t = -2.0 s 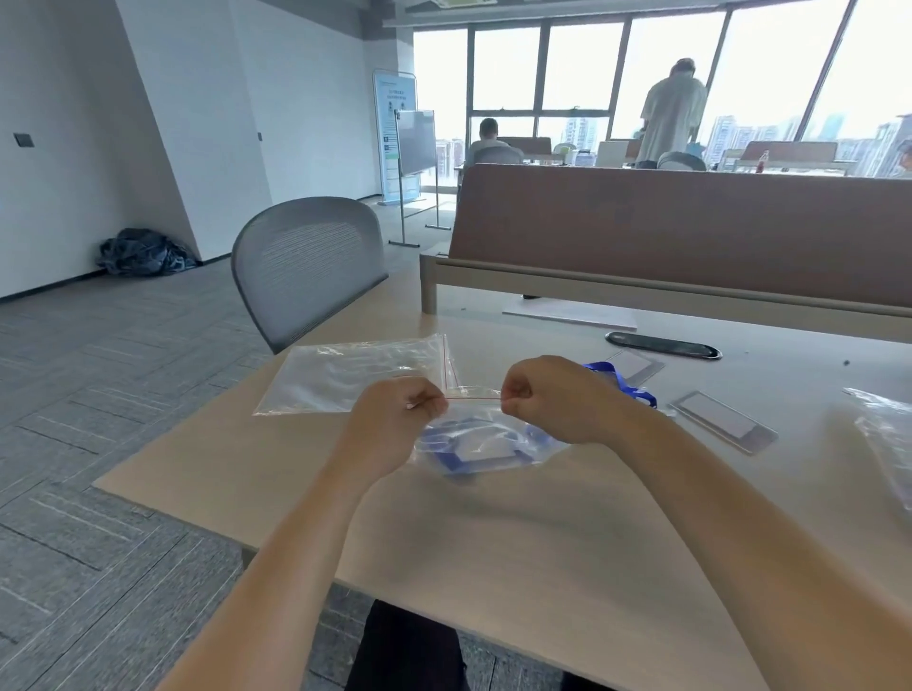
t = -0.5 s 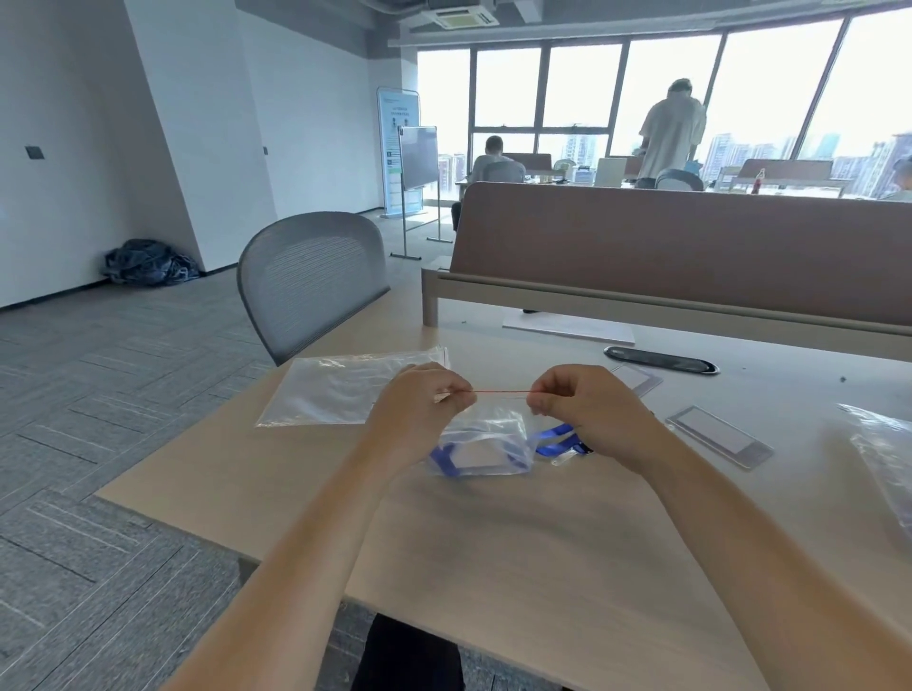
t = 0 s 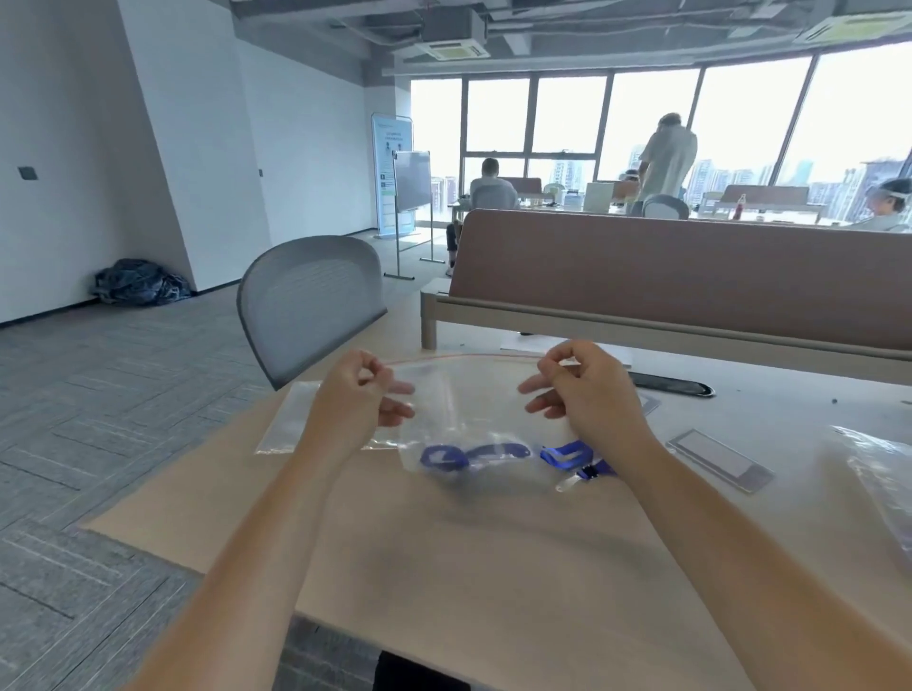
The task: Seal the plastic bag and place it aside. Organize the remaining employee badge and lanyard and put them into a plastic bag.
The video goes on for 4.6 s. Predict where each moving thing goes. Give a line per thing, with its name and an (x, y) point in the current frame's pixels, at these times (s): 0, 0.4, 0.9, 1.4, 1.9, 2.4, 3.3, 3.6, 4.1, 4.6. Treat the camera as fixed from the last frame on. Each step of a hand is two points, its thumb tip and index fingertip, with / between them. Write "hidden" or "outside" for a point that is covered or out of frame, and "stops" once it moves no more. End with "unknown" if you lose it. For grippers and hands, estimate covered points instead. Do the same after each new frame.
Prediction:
clear zip bag with badge and lanyard: (467, 419) (586, 357) outside outside outside outside stops
clear badge holder with white card: (721, 460) (721, 460) (721, 460) (721, 460) (721, 460) (721, 460) (721, 460) (709, 454) (674, 446) (560, 416)
blue lanyard with black clip: (573, 459) (573, 459) (573, 459) (573, 459) (573, 459) (573, 459) (573, 459) (573, 459) (573, 459) (587, 444)
left hand: (383, 372)/(382, 380) (504, 222)/(501, 233) outside outside outside/(887, 389) outside (660, 416)/(669, 421) (664, 424)/(673, 429) (646, 408)/(635, 403) (532, 404)/(523, 410)
right hand: (547, 361)/(544, 369) (718, 248)/(715, 258) outside outside outside outside (686, 439)/(711, 424) (702, 463)/(741, 462) (694, 428)/(687, 424) (634, 439)/(621, 443)

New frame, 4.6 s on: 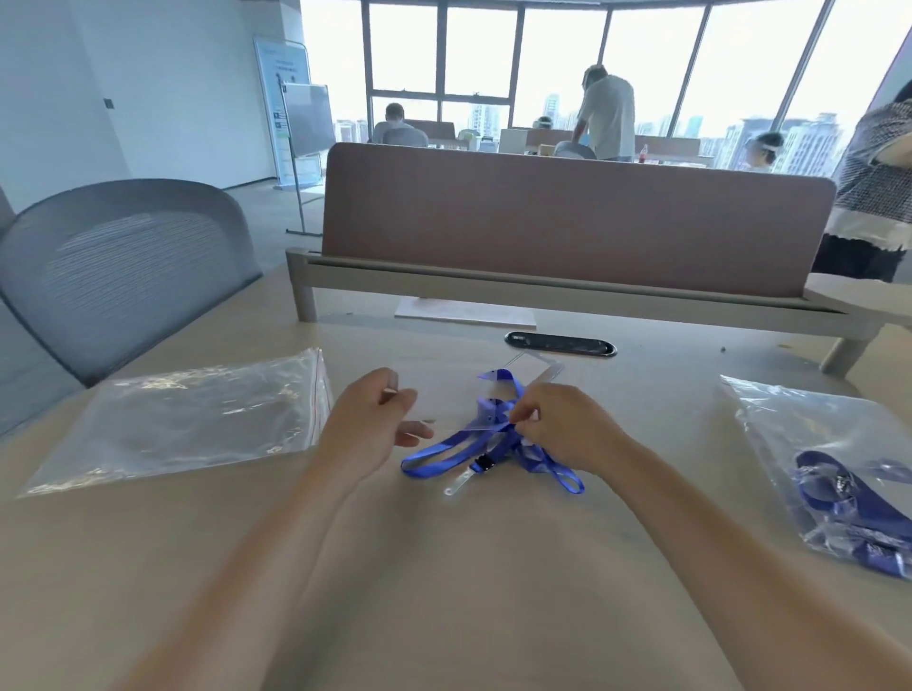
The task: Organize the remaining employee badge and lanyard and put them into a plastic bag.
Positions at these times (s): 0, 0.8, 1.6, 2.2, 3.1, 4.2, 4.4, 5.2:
clear badge holder with white card: (439, 406) (422, 370) (454, 386) (421, 377) (394, 461) (415, 491) (427, 489) (373, 470)
blue lanyard with black clip: (463, 446) (503, 419) (470, 422) (432, 419) (393, 434) (402, 458) (408, 465) (355, 452)
left hand: (406, 393)/(392, 403) (388, 380)/(400, 372) (467, 376)/(453, 374) (411, 371)/(387, 376) (376, 443)/(378, 423) (390, 454)/(397, 431) (401, 460)/(400, 444) (348, 427)/(322, 422)
right hand: (528, 420)/(515, 425) (528, 364)/(526, 373) (473, 352)/(463, 359) (495, 353)/(514, 375) (453, 397)/(449, 403) (437, 446)/(432, 441) (439, 434)/(428, 431) (365, 416)/(356, 426)

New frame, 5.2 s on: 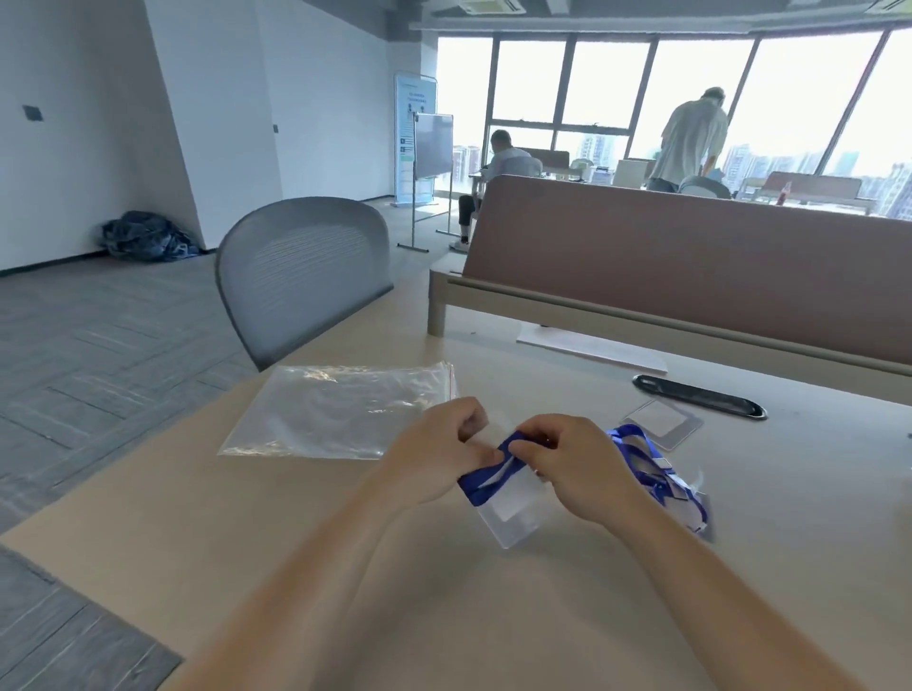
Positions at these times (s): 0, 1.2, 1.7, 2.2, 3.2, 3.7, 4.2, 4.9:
clear badge holder with white card: (510, 496) (538, 431) (606, 534) (614, 579) (625, 576) (611, 568) (601, 528) (555, 534)
blue lanyard with black clip: (492, 473) (523, 404) (594, 508) (604, 550) (615, 556) (602, 546) (602, 514) (570, 518)
clear zip bag with red seal: (345, 410) (363, 414) (432, 485) (458, 507) (458, 530) (445, 519) (460, 523) (481, 527)
left hand: (500, 449)/(474, 440) (447, 411)/(444, 422) (524, 524)/(508, 522) (551, 539)/(534, 537) (564, 521)/(546, 522) (574, 543)/(543, 533) (563, 534)/(563, 546) (568, 482)/(573, 492)
right hand: (516, 442)/(507, 450) (540, 383)/(537, 397) (619, 493)/(624, 515) (634, 532)/(639, 555) (643, 532)/(659, 551) (634, 538)/(650, 551) (629, 510)/(633, 531) (592, 501)/(597, 532)

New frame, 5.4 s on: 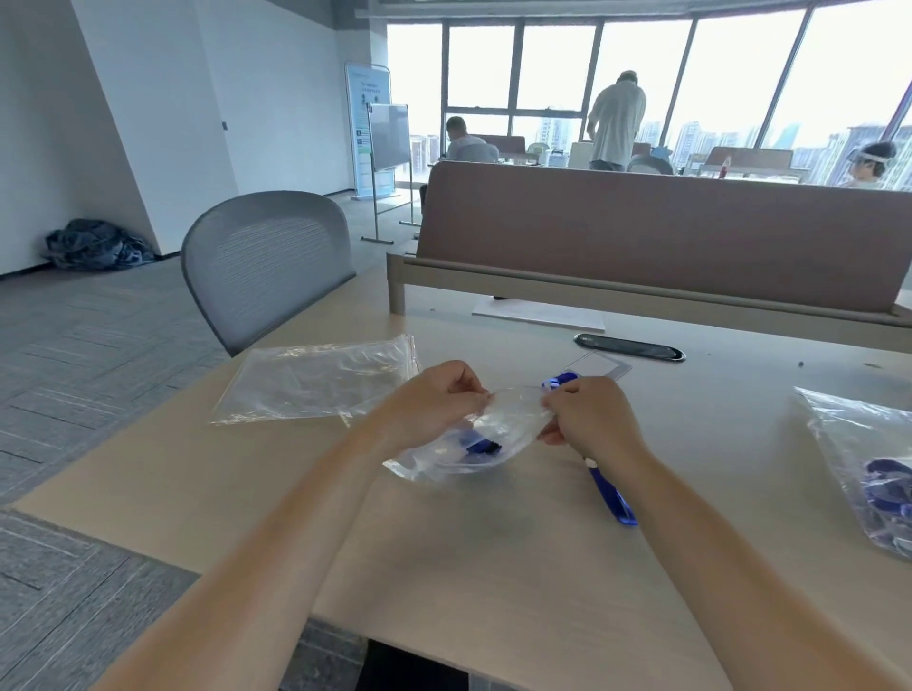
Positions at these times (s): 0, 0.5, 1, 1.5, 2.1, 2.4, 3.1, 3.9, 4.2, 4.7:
clear badge holder with white card: (477, 440) (462, 449) (470, 444) (466, 449) (466, 451) (453, 455) hidden hidden hidden hidden
blue lanyard with black clip: (480, 443) (467, 453) (470, 447) (466, 444) (470, 444) (464, 455) hidden hidden (462, 432) (466, 437)
clear zip bag with red seal: (456, 432) (452, 434) (475, 429) (470, 434) (469, 436) (468, 434) (450, 436) (454, 440) (460, 440) (454, 433)
left hand: (491, 404)/(477, 405) (431, 447)/(430, 455) (454, 464)/(440, 423) (425, 444)/(428, 443) (415, 445)/(413, 439) (415, 447)/(409, 447) (411, 447)/(408, 451) (406, 442)/(412, 449) (414, 445)/(418, 448) (443, 449)/(444, 460)
right hand: (559, 403)/(546, 414) (574, 428)/(541, 413) (564, 447)/(564, 450) (536, 463)/(535, 463) (501, 448)/(500, 438) (458, 448)/(456, 450) (422, 449)/(424, 452) (423, 449)/(428, 454) (476, 454)/(483, 459) (465, 452)/(463, 458)

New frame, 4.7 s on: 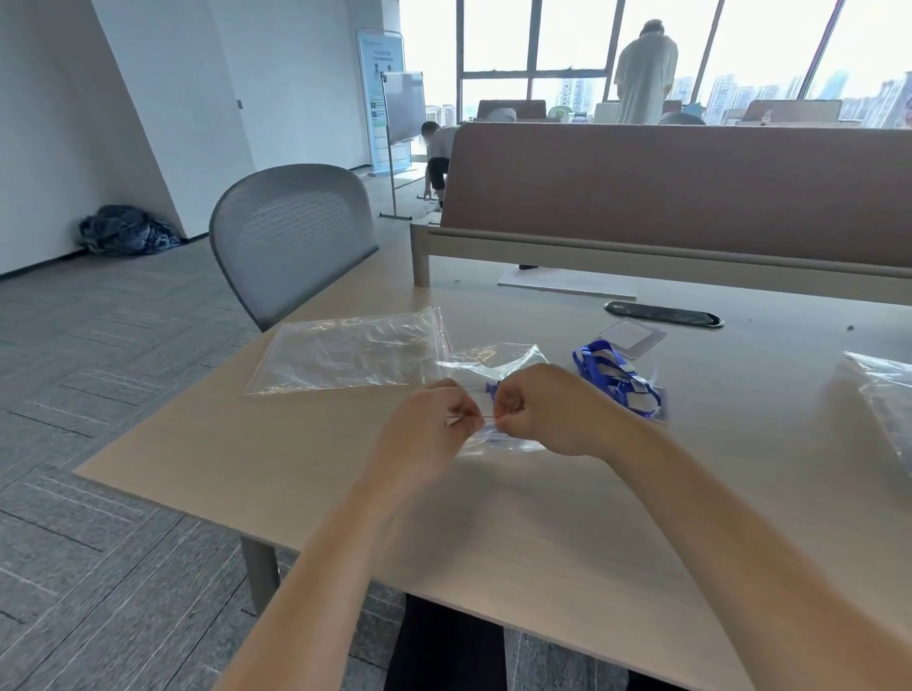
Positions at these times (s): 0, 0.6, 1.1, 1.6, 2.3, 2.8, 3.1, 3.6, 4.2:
clear badge holder with white card: hidden hidden hidden (512, 413) (519, 406) (618, 370) (895, 411) outside outside
blue lanyard with black clip: (500, 403) (505, 408) (506, 406) (507, 403) (521, 417) (614, 368) (902, 408) outside outside
clear zip bag with red seal: (489, 399) (505, 401) (505, 396) (503, 397) (520, 383) (667, 274) outside outside outside
left hand: (477, 416)/(479, 426) (478, 407)/(482, 375) (520, 409)/(522, 414) (491, 400)/(497, 409) (441, 365)/(440, 372) (583, 148)/(587, 166) (845, 122)/(845, 140) outside outside
right hand: (500, 418)/(498, 423) (539, 418)/(540, 426) (534, 410)/(539, 417) (579, 403)/(582, 409) (609, 347)/(594, 358) (844, 162)/(810, 184) outside outside outside

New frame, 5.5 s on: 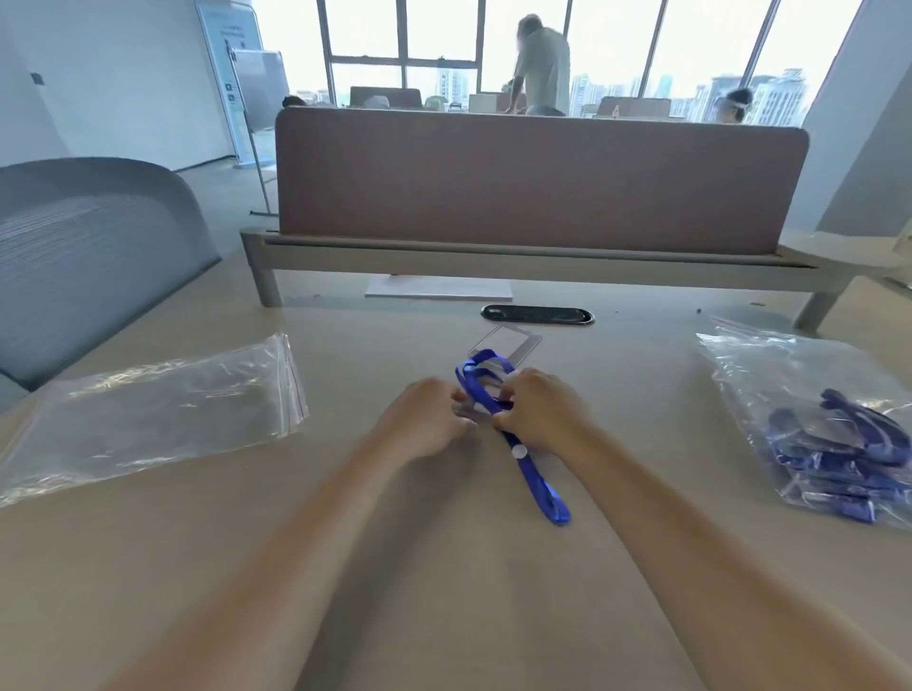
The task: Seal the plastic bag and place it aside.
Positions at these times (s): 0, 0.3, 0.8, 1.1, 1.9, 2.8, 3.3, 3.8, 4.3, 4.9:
clear badge holder with white card: (482, 410) (492, 409) (515, 412) (507, 415) (459, 404) (446, 337) (422, 320) (422, 302) (460, 385) (416, 354)
blue lanyard with white button: (510, 432) (523, 425) (540, 427) (545, 429) (538, 371) (492, 236) (429, 337) (406, 351) (428, 411) (394, 377)
left hand: (470, 425)/(465, 421) (495, 418)/(482, 407) (494, 397)/(494, 408) (474, 401)/(485, 405) (414, 376)/(424, 380) (394, 301)/(404, 312) (380, 312)/(381, 305) (363, 298)/(373, 295) (419, 347)/(424, 359) (384, 321)/(376, 319)
right hand: (504, 416)/(507, 416) (528, 408)/(516, 407) (526, 411)/(532, 397) (529, 417)/(531, 406) (543, 322)/(545, 332) (507, 209)/(494, 226) (439, 311)/(441, 321) (453, 392)/(439, 385) (476, 349)/(462, 350) (450, 320)/(446, 294)

